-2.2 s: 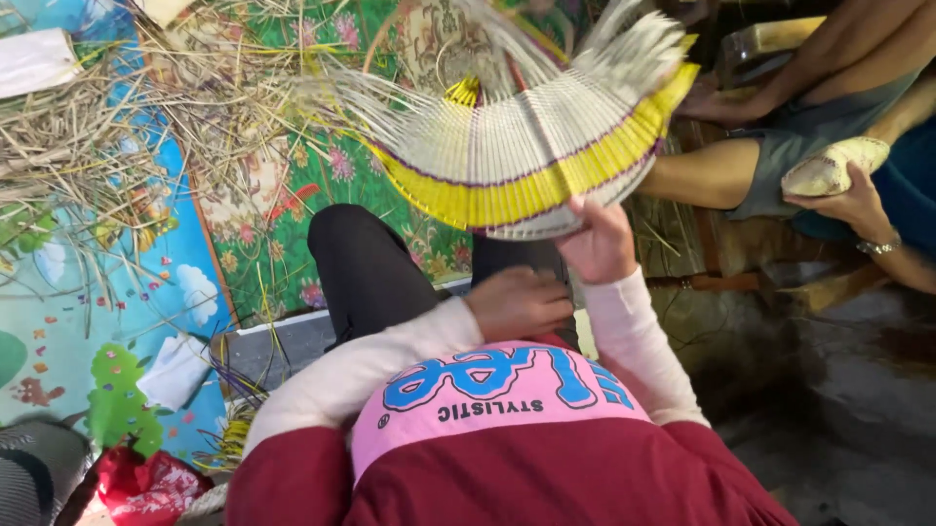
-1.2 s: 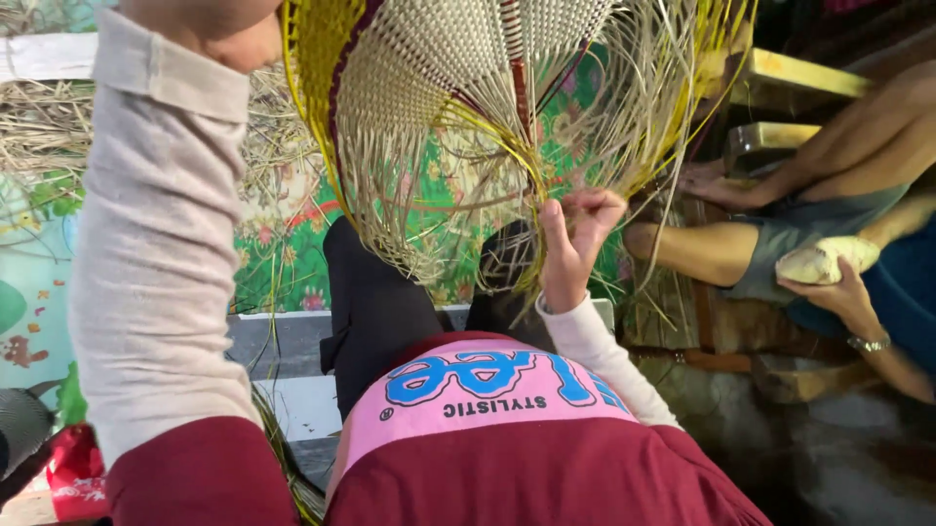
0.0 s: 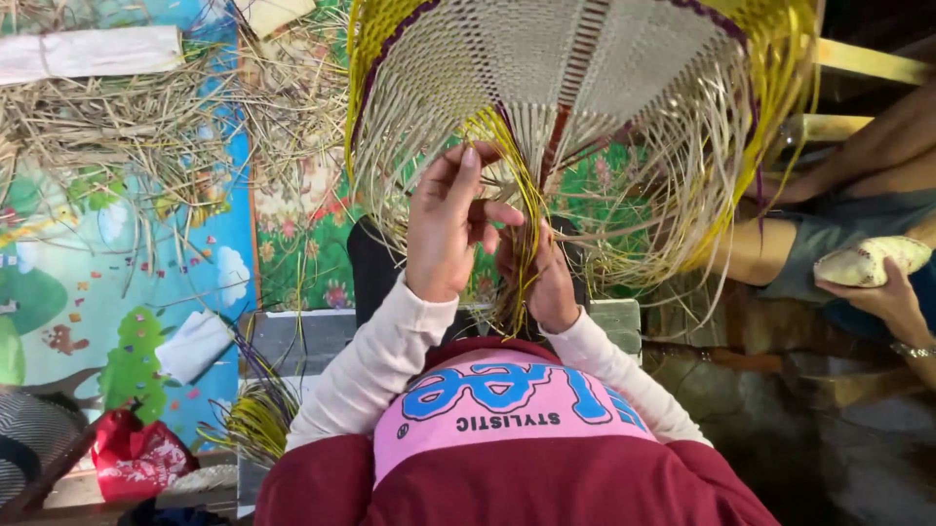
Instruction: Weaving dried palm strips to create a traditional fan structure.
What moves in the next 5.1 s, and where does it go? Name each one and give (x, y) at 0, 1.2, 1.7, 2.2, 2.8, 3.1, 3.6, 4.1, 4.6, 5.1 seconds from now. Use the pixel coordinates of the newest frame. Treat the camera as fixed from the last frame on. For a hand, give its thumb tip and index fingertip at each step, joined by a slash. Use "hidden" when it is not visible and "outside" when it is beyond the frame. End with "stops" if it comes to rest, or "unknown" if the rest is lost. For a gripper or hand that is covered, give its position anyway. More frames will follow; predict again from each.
woven palm fan with yellow and purple bands: (576, 70) (544, 88) (546, 94) (534, 98) (461, 108) (532, 127) (518, 126) (527, 134) (516, 136) (524, 140)
left hand: (468, 153)/(487, 152) (479, 168)/(473, 181) (493, 176)/(483, 187) (495, 186)/(477, 193) (448, 191)/(407, 182) (492, 215)/(466, 203) (483, 208)/(462, 195) (490, 210)/(466, 203) (485, 207)/(462, 206) (491, 217)/(470, 211)
right hand: (548, 224)/(518, 238) (521, 252)/(510, 272) (522, 251)/(509, 282) (518, 256)/(504, 287) (535, 283)/(525, 266) (531, 136)/(570, 115) (480, 257)/(472, 247) (538, 128)/(553, 114) (541, 186)/(596, 173) (502, 256)/(500, 251)

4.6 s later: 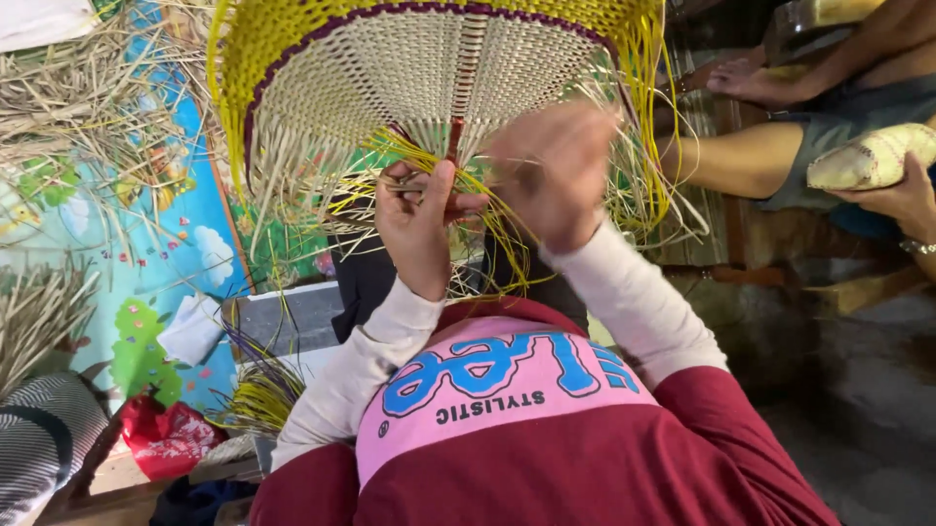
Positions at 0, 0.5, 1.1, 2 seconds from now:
right hand: (498, 138)/(556, 115) (471, 221)/(468, 216) (516, 56)/(526, 54) (524, 39)/(529, 64)

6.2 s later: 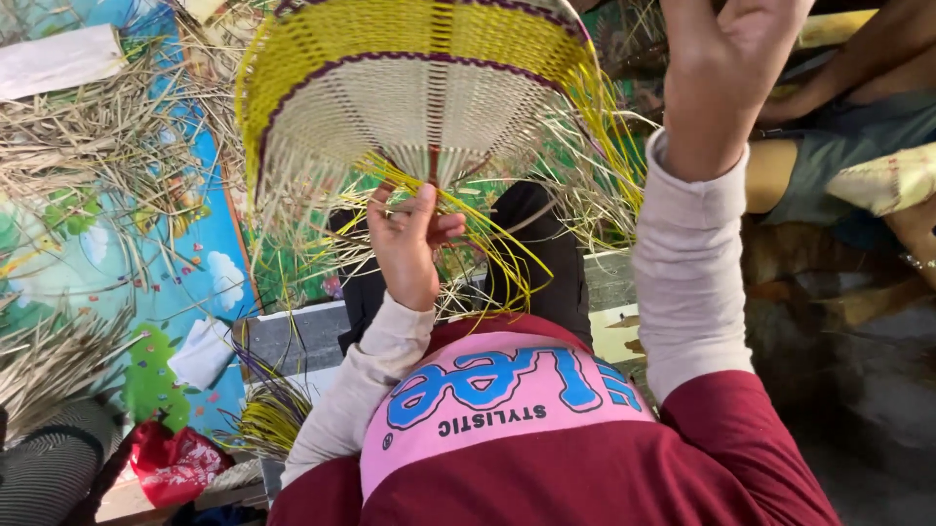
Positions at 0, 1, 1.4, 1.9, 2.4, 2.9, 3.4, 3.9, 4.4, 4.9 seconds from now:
woven palm fan with yellow and purple bands: (436, 102) (408, 108) (400, 110) (400, 108) (397, 111) (390, 112) (410, 115) (433, 117) (437, 113) (440, 113)
left hand: (421, 198)/(395, 187) (409, 199)/(397, 201) (403, 201)/(392, 204) (406, 201)/(396, 201) (403, 202)/(390, 207) (399, 204)/(385, 208) (409, 208)/(394, 210) (424, 207)/(409, 213) stops
right hand: outside/(717, 4) (632, 18)/(584, 52) (488, 100)/(504, 66) (532, 324)/(547, 323) (491, 161)/(514, 139) (557, 133)/(573, 108) (513, 135)/(565, 81) (481, 146)/(469, 131) (478, 111)/(492, 107) (421, 238)/(420, 225)

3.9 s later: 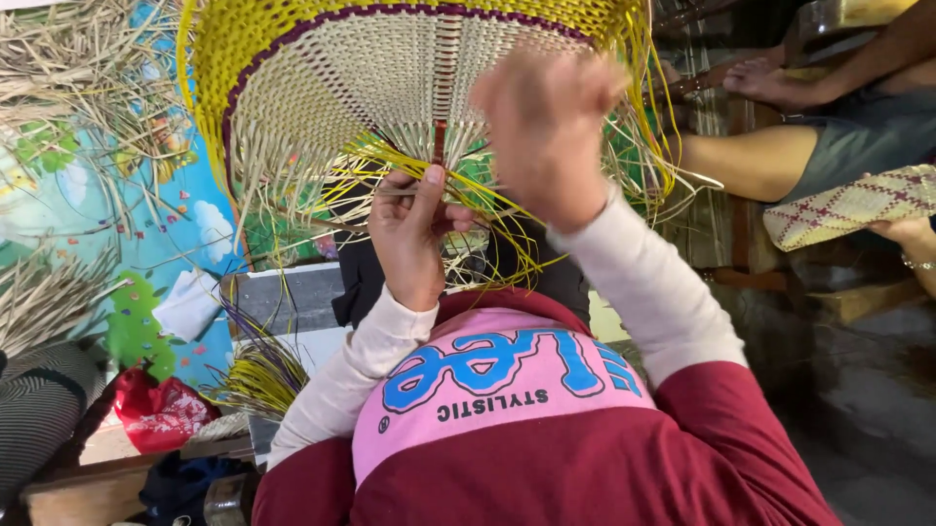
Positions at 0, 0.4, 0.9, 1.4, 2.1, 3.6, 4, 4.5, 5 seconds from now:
woven palm fan with yellow and purple bands: (445, 76) (450, 72) (452, 71) (507, 91) (524, 73) (490, 149) (482, 160) (467, 163) (477, 120)
left hand: (429, 177)/(412, 182) (431, 178)/(411, 179) (426, 178)/(413, 176) (386, 124)/(369, 118) (495, 288)/(478, 214) (502, 126)/(498, 125) (478, 140)/(478, 134) (534, 166)/(545, 144) (529, 171)/(548, 134)
right hand: (499, 113)/(488, 95) (500, 72)/(518, 68) (428, 212)/(427, 198) (748, 166)/(657, 82) (560, 204)/(562, 125) (538, 214)/(527, 157) (544, 223)/(520, 167) (527, 242)/(505, 189) (506, 211)/(500, 158)

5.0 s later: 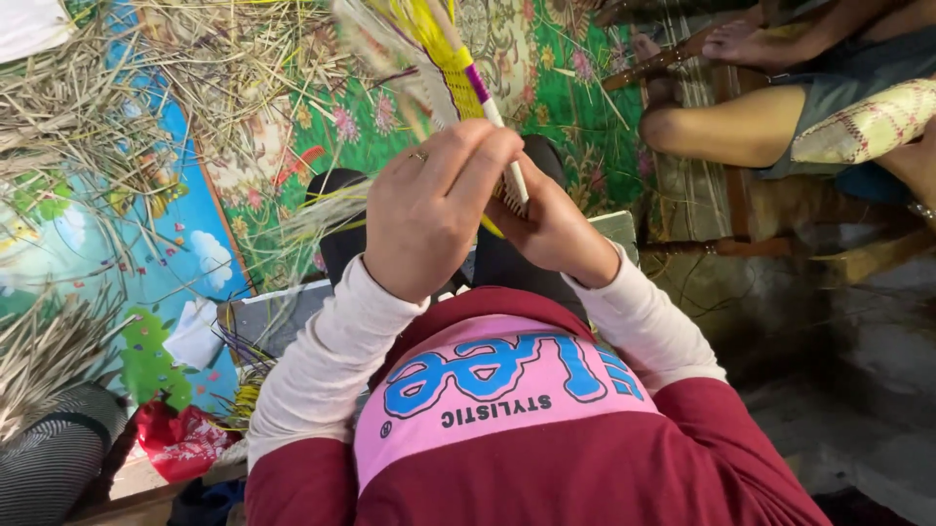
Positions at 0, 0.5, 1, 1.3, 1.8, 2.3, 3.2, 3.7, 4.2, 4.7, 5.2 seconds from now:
woven palm fan with yellow and purple bands: (446, 124) (443, 130) (485, 160) (519, 104) (543, 64) (538, 84) (501, 116) (510, 61) (542, 29) (541, 30) (519, 46)
left hand: (500, 171)/(513, 133) (504, 157)/(526, 148) (525, 117)/(518, 37) (416, 135)/(415, 109) (436, 130)/(436, 103) (410, 112)/(416, 82) (474, 129)/(467, 79) (497, 183)/(514, 148) (470, 216)/(488, 187) (462, 219)/(434, 155) (471, 211)/(457, 168)
right hand: (488, 212)/(476, 159) (511, 234)/(485, 180) (554, 228)/(534, 184) (604, 156)/(591, 87) (616, 138)/(599, 78) (614, 159)/(611, 77) (582, 212)/(560, 116) (614, 146)/(598, 63) (631, 128)/(618, 39) (624, 145)/(603, 48) (494, 146)/(506, 131)

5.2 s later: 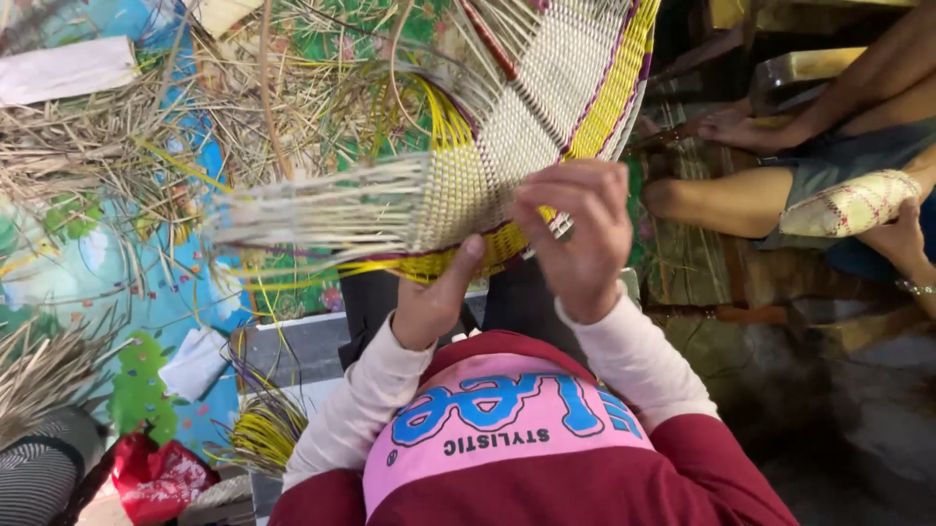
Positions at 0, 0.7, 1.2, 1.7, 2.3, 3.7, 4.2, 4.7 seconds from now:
woven palm fan with yellow and purple bands: (535, 114) (520, 124) (469, 74) (476, 62) (427, 65) (455, 78) (471, 91) (475, 102)
left hand: (482, 253)/(473, 213) (444, 253)/(428, 208) (402, 237)/(382, 188) (437, 242)/(413, 195) (431, 242)/(407, 195) (460, 254)/(442, 214) (470, 268)/(464, 224) (472, 267)/(459, 233)
right hand: (509, 197)/(521, 185) (685, 163)/(674, 159) (685, 179)/(652, 199) (461, 192)/(470, 177) (584, 159)/(575, 164) (557, 191)/(555, 190) (498, 197)/(494, 197) (498, 187)/(496, 191)

